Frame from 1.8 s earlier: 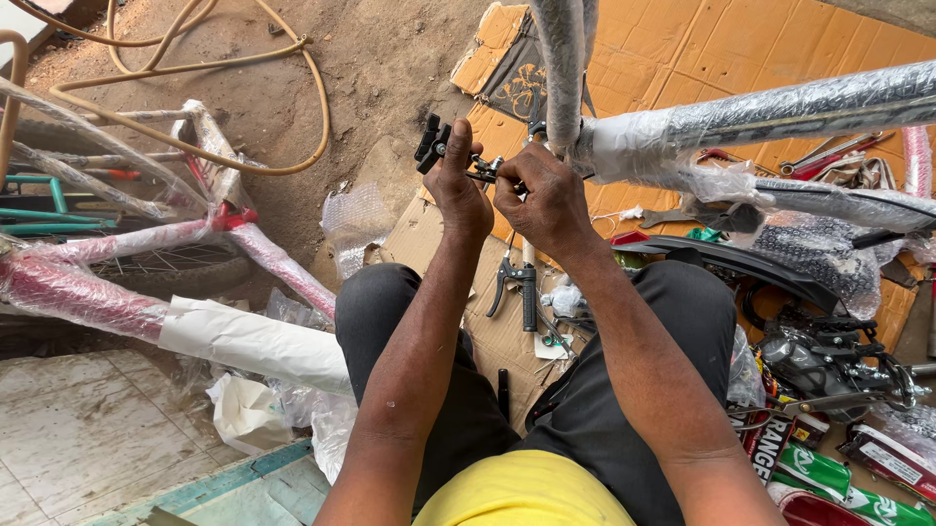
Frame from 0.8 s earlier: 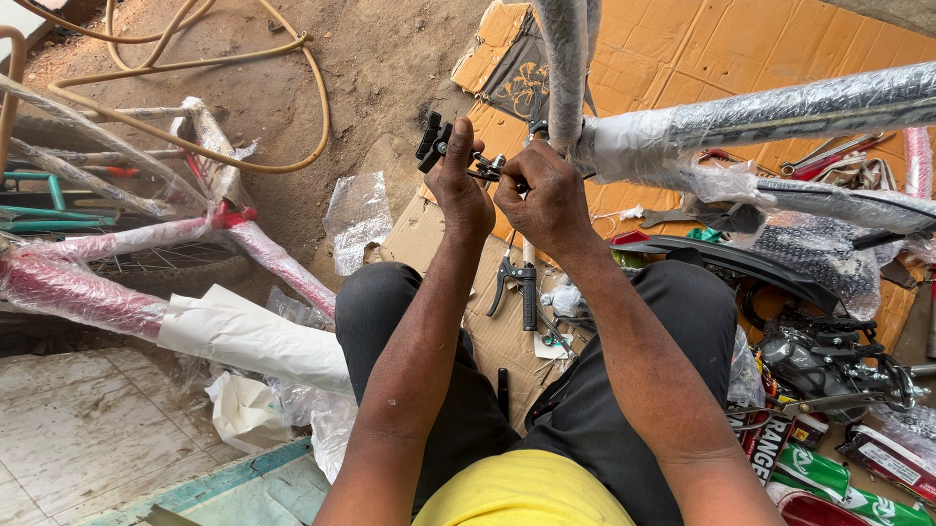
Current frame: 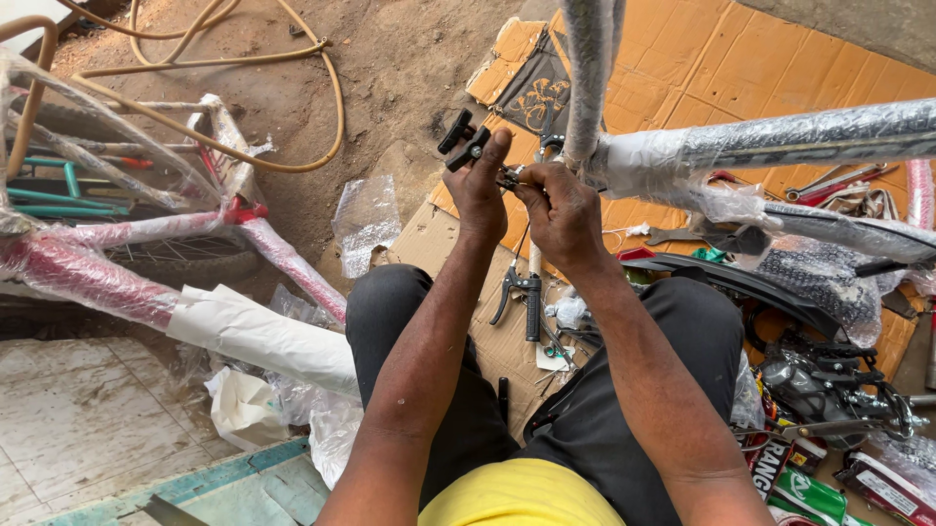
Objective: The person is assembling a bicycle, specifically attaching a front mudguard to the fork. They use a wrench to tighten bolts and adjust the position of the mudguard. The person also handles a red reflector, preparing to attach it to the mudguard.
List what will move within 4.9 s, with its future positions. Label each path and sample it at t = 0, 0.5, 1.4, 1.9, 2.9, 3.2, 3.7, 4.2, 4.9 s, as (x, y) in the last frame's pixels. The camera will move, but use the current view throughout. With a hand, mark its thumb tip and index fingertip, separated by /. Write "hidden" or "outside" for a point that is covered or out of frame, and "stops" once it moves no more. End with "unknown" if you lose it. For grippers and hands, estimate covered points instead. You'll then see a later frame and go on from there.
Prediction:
black brake caliper: (477, 150) (485, 150) (501, 148) (488, 134) (533, 151) (532, 153) (539, 151) stops
small silver wrench: hidden hidden hidden hidden hidden hidden (629, 247) (614, 238) (589, 222)
left hand: (501, 140)/(496, 141) (519, 139)/(497, 141) (544, 142)/(502, 124) (527, 124)/(493, 111) (579, 164)/(534, 122) (581, 167)/(533, 124) (585, 159)/(544, 118) (588, 176)/(564, 130) (594, 164)/(543, 118)
right hand: (518, 185)/(526, 177) (532, 196)/(533, 167) (597, 164)/(591, 153) (547, 203)/(549, 195) (562, 197)/(557, 195) (563, 178)/(555, 188) (632, 212)/(625, 197) (573, 218)/(568, 195) (587, 232)/(590, 202)

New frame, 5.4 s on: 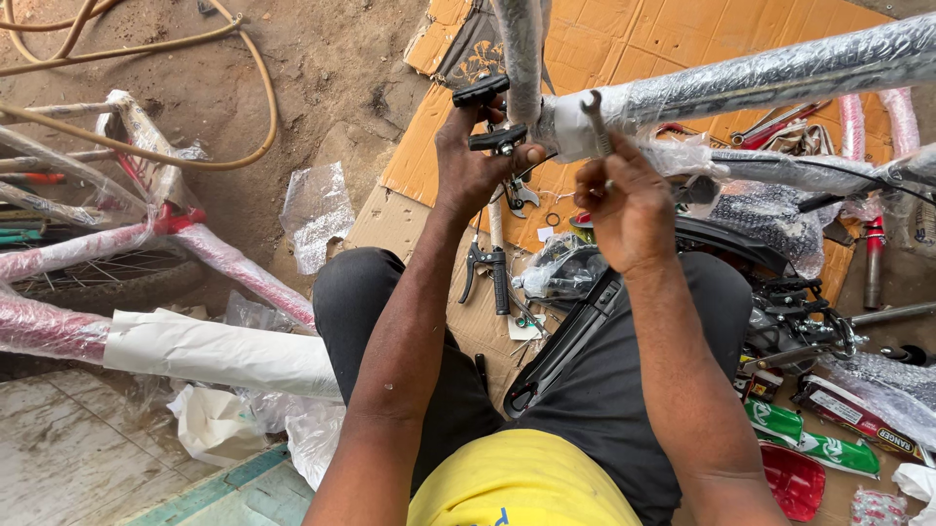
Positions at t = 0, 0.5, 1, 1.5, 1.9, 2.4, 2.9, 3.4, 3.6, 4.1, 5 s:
black brake caliper: (497, 131) (493, 131) (470, 132) (467, 146) (459, 140) (456, 143) (470, 150) (474, 134) (477, 136) (497, 142) (450, 143)
small silver wrench: (598, 127) (532, 188) (517, 197) (548, 181) (523, 166) (514, 178) (509, 170) (519, 173) (520, 175) (521, 189) (502, 205)
left hand: (548, 158)/(503, 106) (533, 161)/(514, 113) (523, 149)/(465, 100) (512, 154)/(456, 108) (478, 158)/(449, 78) (490, 168)/(439, 77) (506, 185)/(465, 87) (467, 145)/(481, 88) (492, 153)/(495, 94) (529, 166)/(526, 110) (508, 136)/(441, 87)
right hand: (605, 168)/(592, 145) (548, 197)/(535, 187) (517, 216)/(510, 194) (561, 201)/(558, 172) (539, 186)/(536, 170) (519, 192)/(520, 169) (510, 184)/(501, 170) (523, 190)/(526, 167) (525, 192)/(521, 188) (529, 206)/(526, 197) (516, 206)/(507, 208)

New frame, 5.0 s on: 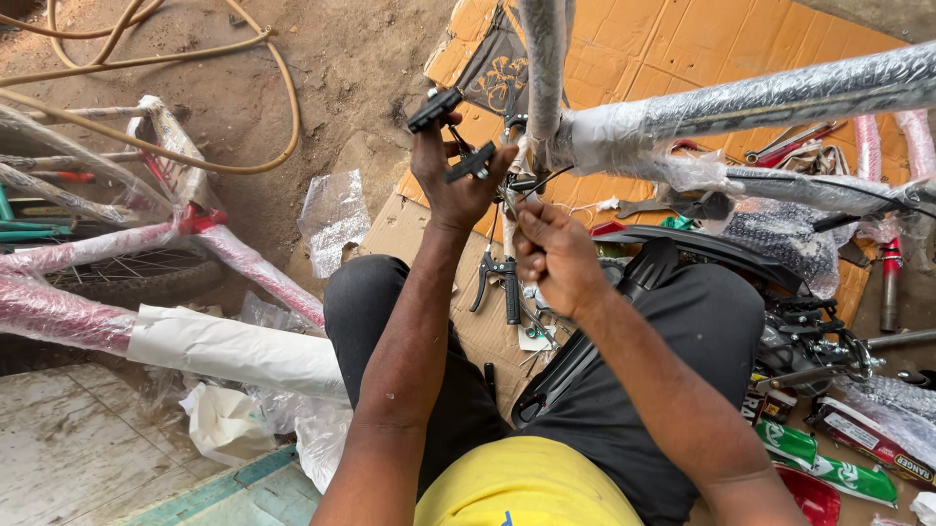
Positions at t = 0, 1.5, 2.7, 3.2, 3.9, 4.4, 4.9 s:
black brake caliper: (462, 146) (439, 141) (594, 167) (580, 183) (585, 174) (518, 186) (472, 183)
small silver wrench: (512, 209) hidden (599, 181) (620, 163) (653, 134) hidden hidden
left hand: (520, 141)/(456, 92) (393, 109)/(419, 108) (575, 231)/(550, 165) (595, 253)/(562, 222) (527, 168)/(529, 166) (513, 168)/(519, 160) (483, 165)/(493, 164)
right hand: (526, 210)/(517, 212) (535, 168)/(531, 159) (608, 153)/(579, 150) (577, 166)/(599, 150) (600, 154)/(597, 149) (590, 239)/(587, 227) (537, 220)/(534, 227)

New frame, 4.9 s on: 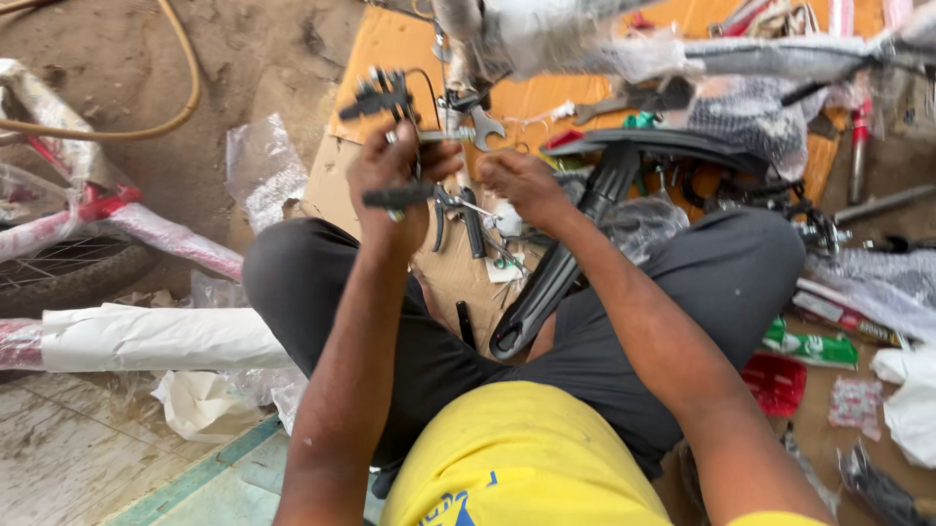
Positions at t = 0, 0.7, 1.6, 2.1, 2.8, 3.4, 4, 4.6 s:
black brake caliper: (392, 139) (407, 151) (419, 138) (417, 133) (397, 155) (400, 149) (374, 146) (360, 145)
left hand: (399, 116)/(412, 112) (414, 143)/(429, 147) (414, 136)/(430, 141) (414, 134)/(430, 137) (396, 138)/(419, 149) (394, 142)/(422, 143) (378, 139)/(404, 140) (375, 138)/(405, 140)
right hand: (480, 166)/(478, 174) (471, 168)/(492, 168) (484, 143)/(474, 138) (474, 146)/(463, 133) (425, 147)/(413, 136) (421, 160)/(415, 140) (447, 125)/(439, 121) (456, 111)/(439, 115)

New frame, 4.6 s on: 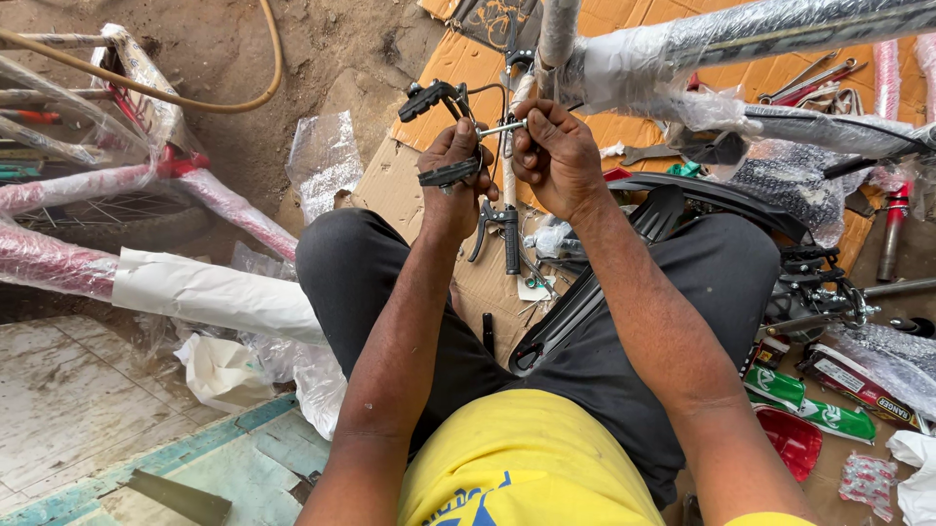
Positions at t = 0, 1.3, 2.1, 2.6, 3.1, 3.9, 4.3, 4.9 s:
black brake caliper: (445, 129) (399, 110) (471, 81) (472, 47) (466, 43) (429, 41) (427, 31) (466, 7)
black mudguard with red accents: (576, 295) (614, 269) (769, 80) (732, 81) (701, 44) (672, 68) (654, 95) (654, 90)
left hand: (461, 124)/(485, 132) (420, 107)/(439, 116) (482, 110)/(493, 105) (475, 118)/(495, 136) (486, 125)/(489, 139) (465, 114)/(473, 105) (388, 119)/(407, 63) (407, 90)/(432, 34)
right hand: (540, 113)/(524, 114) (543, 254)/(548, 253) (899, 111)/(888, 130) (885, 159)/(786, 150) (759, 4)/(716, 6) (665, 86)/(671, 92) (642, 111)/(646, 113) (645, 111)/(650, 115)

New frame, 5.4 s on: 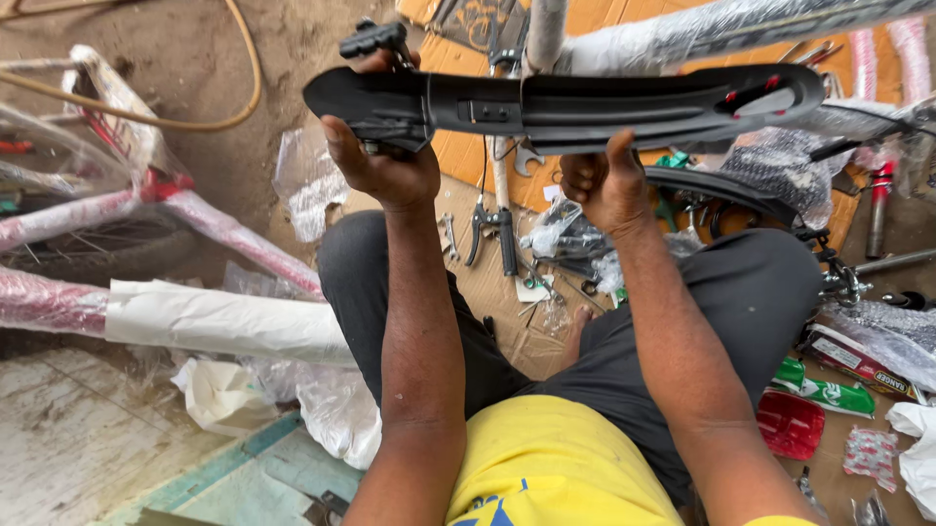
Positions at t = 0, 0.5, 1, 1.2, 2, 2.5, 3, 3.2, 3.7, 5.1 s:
black brake caliper: (377, 47) (343, 69) (339, 65) (342, 72) (393, 58) (418, 60) (435, 14) (450, 21) (486, 42) (513, 69)
black mudguard with red accents: (567, 108) (549, 116) (534, 117) (548, 122) (606, 128) (639, 130) (601, 128) (597, 148) (646, 177) (661, 189)
left hand: (327, 125)/(378, 67) (281, 145)/(347, 81) (267, 142)/(343, 81) (265, 143)/(341, 80) (316, 133)/(374, 69) (338, 127)/(415, 73) (395, 80)/(415, 25) (399, 88)/(425, 37) (434, 111)/(441, 54) (475, 136)/(462, 41)
right hand: (618, 140)/(589, 163) (468, 228)/(465, 228) (429, 192)/(427, 173) (431, 201)/(429, 187) (591, 162)/(572, 97) (590, 156)/(576, 119) (566, 182)/(567, 101) (536, 183)/(532, 97) (552, 154)/(503, 103) (532, 159)/(537, 96)

